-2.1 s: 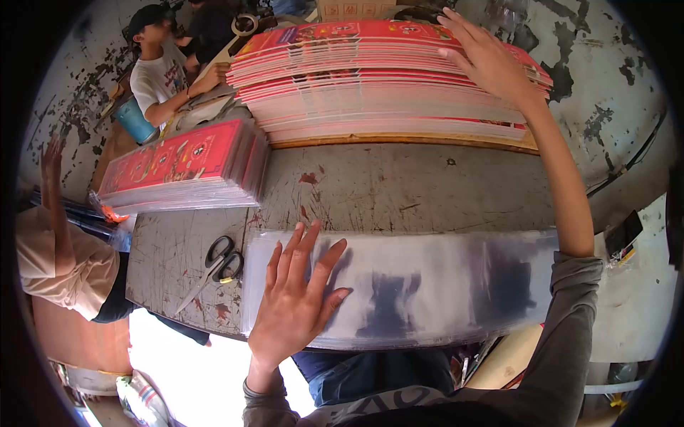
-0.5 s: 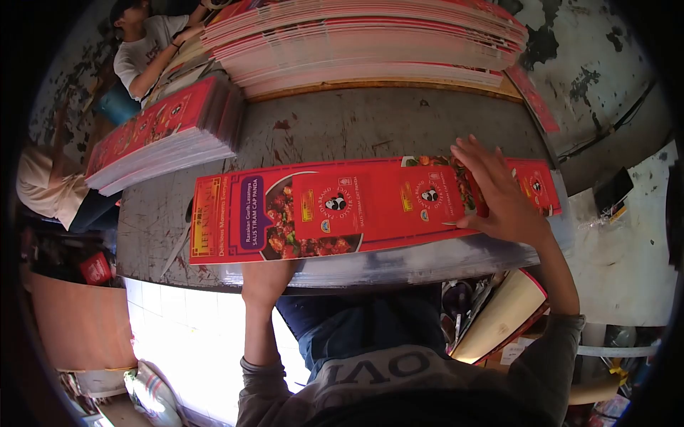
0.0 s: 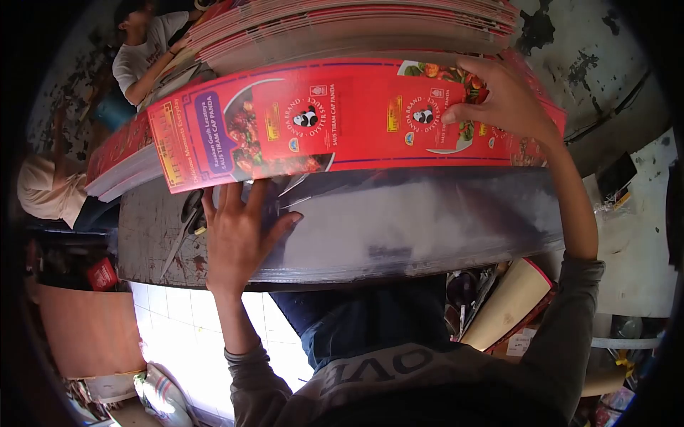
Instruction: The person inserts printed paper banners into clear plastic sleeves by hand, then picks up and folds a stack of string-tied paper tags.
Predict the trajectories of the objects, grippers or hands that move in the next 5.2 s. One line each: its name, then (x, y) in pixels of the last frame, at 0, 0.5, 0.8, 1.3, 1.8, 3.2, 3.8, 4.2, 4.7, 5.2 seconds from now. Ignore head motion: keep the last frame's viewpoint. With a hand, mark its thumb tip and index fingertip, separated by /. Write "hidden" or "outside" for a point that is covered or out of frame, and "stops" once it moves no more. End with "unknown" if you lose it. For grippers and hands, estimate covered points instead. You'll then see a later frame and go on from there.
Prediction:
red printed paper banner: (363, 115) (168, 102) (270, 135) (396, 136) (386, 139) (393, 174) (392, 181) (389, 194) stops
clear plastic sleeve: (401, 224) (386, 214) (381, 229) (388, 230) (374, 228) (401, 226) (400, 225) (397, 231) stops
left hand: (289, 210)/(262, 174) (275, 211)/(252, 206) (270, 206)/(243, 199) (224, 193)/(215, 189) (219, 179)/(206, 176) (278, 190)/(259, 149) (276, 200)/(259, 155) (277, 198)/(259, 165) (270, 191)/(252, 172) (276, 202)/(264, 174)
right hand: (449, 117)/(453, 71) (203, 91)/(231, 55) (285, 127)/(308, 97) (453, 134)/(472, 114) (451, 131)/(469, 112) (516, 174)/(521, 128) (522, 167)/(533, 135) (519, 166)/(541, 146) (517, 172)/(540, 156) (521, 166)/(540, 155)

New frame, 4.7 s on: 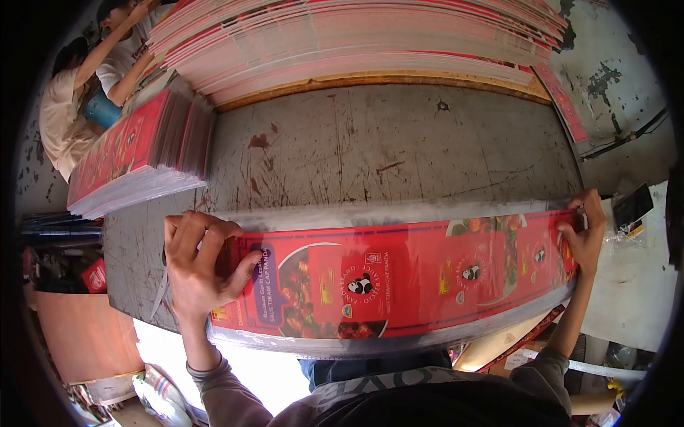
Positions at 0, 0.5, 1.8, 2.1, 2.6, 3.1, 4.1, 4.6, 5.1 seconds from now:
red printed paper banner: (408, 278) (409, 279) (401, 289) (397, 294) (400, 293) (407, 335) (400, 123) (375, 116) (366, 119)
clear plastic sleeve: (408, 283) (409, 283) (401, 293) (397, 297) (400, 296) (406, 338) (400, 127) (375, 120) (366, 123)
left hand: (258, 256)/(232, 236) (266, 270)/(247, 242) (255, 250)/(229, 244) (253, 249)/(228, 243) (231, 255)/(207, 241) (183, 281)/(171, 270) (260, 188)/(254, 164) (262, 186)/(260, 158) (283, 245)/(278, 211)
right hand: (551, 226)/(576, 206) (557, 220)/(578, 209) (570, 215)/(578, 213) (569, 207)/(574, 207) (575, 213)/(583, 209) (614, 242)/(624, 244) (489, 148)/(500, 102) (481, 156)/(478, 104) (518, 66)/(507, 23)

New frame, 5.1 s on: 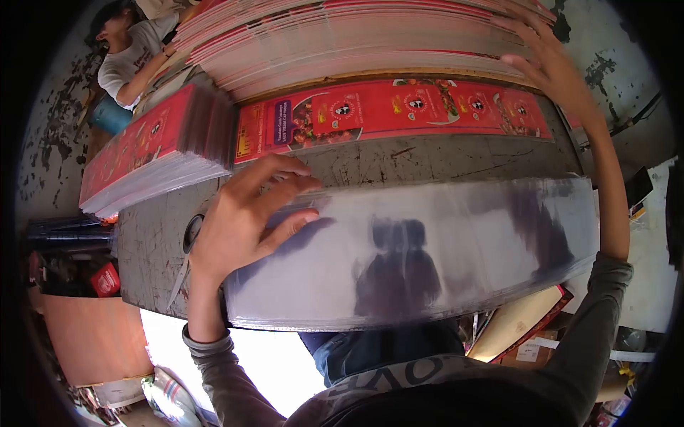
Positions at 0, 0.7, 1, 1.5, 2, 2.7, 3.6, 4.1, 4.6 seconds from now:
bunch of clear plastic sleeves: (406, 253) (406, 253) (396, 255) (396, 261) (394, 288) (391, 290) (390, 304) stops
left hand: (313, 214)/(308, 184) (326, 222)/(322, 209) (321, 215)/(320, 205) (327, 220)/(317, 214) (325, 298)/(310, 305) (326, 321)/(303, 318) (317, 370)/(305, 346) (324, 360)/(307, 341) (318, 342)/(305, 334)
right hand: (510, 58)/(498, 20) outside (438, 156)/(397, 112) (437, 240)/(412, 216) (425, 254)/(396, 237) (426, 245)/(428, 238) (406, 249)/(413, 225) (428, 240)/(405, 205) (429, 242)/(415, 204)

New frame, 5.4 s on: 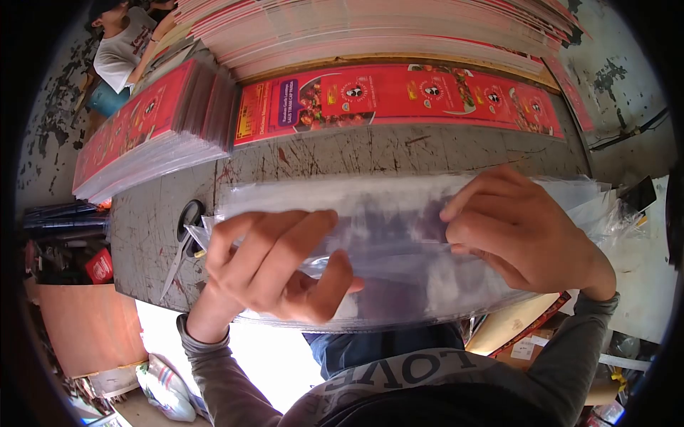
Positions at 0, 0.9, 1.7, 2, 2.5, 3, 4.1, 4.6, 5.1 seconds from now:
bunch of clear plastic sleeves: (401, 272) (406, 291) (403, 294) (404, 302) (403, 301) (401, 297) (405, 289) (400, 291) (406, 293)
left hand: (368, 270)/(321, 264) (348, 338)/(326, 320) (351, 334)/(327, 318) (361, 330)/(327, 320) (356, 342)/(320, 326) (356, 337)/(321, 323) (355, 334)/(321, 322) (354, 334)/(321, 319) (353, 328)/(323, 317)
right hand: (466, 240)/(470, 237) (437, 233)/(457, 225) (444, 232)/(445, 218) (470, 319)/(466, 307) (433, 254)/(437, 225) (449, 192)/(449, 188) (414, 220)/(413, 180) (423, 186)/(426, 180) (642, 140)/(635, 146)

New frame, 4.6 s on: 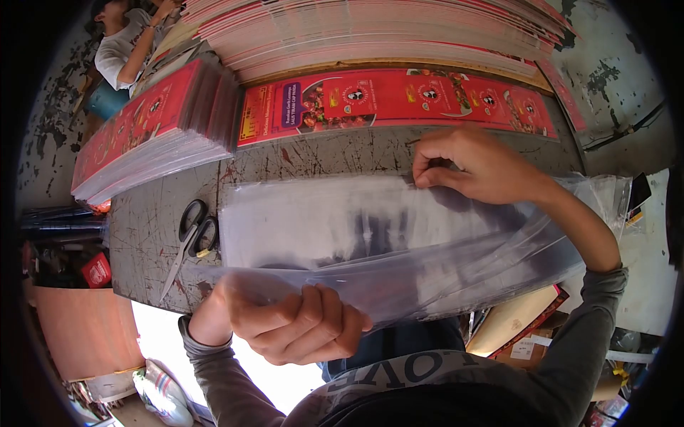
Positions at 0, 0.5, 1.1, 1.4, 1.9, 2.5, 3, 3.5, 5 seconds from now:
bunch of clear plastic sleeves: (404, 286) (410, 287) (428, 252) (426, 252) (412, 260) stops
red printed paper banner: hidden hidden (582, 20) (582, 20) (552, 9) outside (189, 115) (410, 150) (419, 188)
clear plastic sleeve: hidden hidden (431, 252) (428, 251) (416, 245) (423, 253) (414, 268) (401, 260) (392, 253)
left hand: (362, 326)/(329, 312) (360, 320)/(331, 309) (350, 215)/(344, 192) (339, 210)/(330, 202) (344, 215)/(335, 195) (346, 221)/(331, 215) (339, 219)/(326, 214) (300, 241)/(283, 218) (224, 213)/(222, 175)
right hand: (424, 182)/(427, 178) (631, 132)/(625, 138) (617, 283)/(611, 293) unknown

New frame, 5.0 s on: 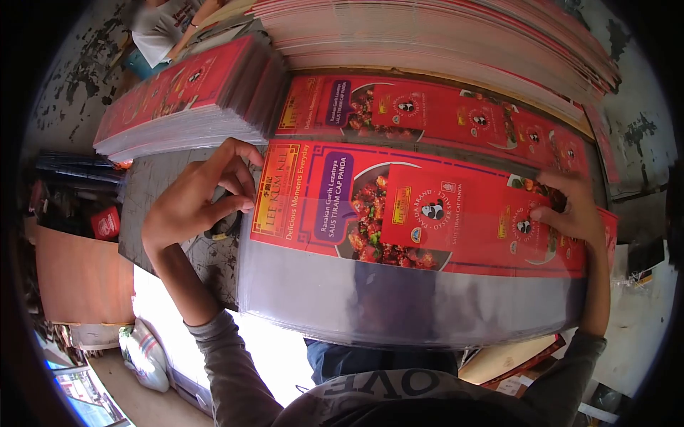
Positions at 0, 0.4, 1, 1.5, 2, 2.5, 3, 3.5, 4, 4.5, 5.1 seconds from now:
red printed paper banner: (454, 216) (461, 228) (483, 235) (478, 235) (470, 255) (467, 266) (465, 270) (465, 267) (465, 267) (464, 271) (469, 274)
clear plastic sleeve: (417, 278) (440, 280) (473, 281) (474, 274) (470, 272) (468, 276) (463, 280) (461, 279) (462, 278) (461, 281) (466, 283)
left hand: (251, 203)/(257, 164) (249, 205)/(261, 166) (320, 231)/(307, 172) (316, 224)/(304, 174) (311, 218)/(301, 182) (307, 213)/(302, 192) (303, 212)/(300, 194) (315, 221)/(307, 196) (317, 218)/(299, 196) (319, 218)/(295, 196) (307, 211)/(292, 205)
right hand: (529, 216)/(539, 184) (537, 227)/(535, 189) (593, 255)/(613, 221) (596, 248)/(609, 212) (597, 247)/(610, 222) (597, 245)/(611, 232) (597, 245)/(610, 238) (600, 246)/(606, 236) (601, 244)/(607, 238) stops

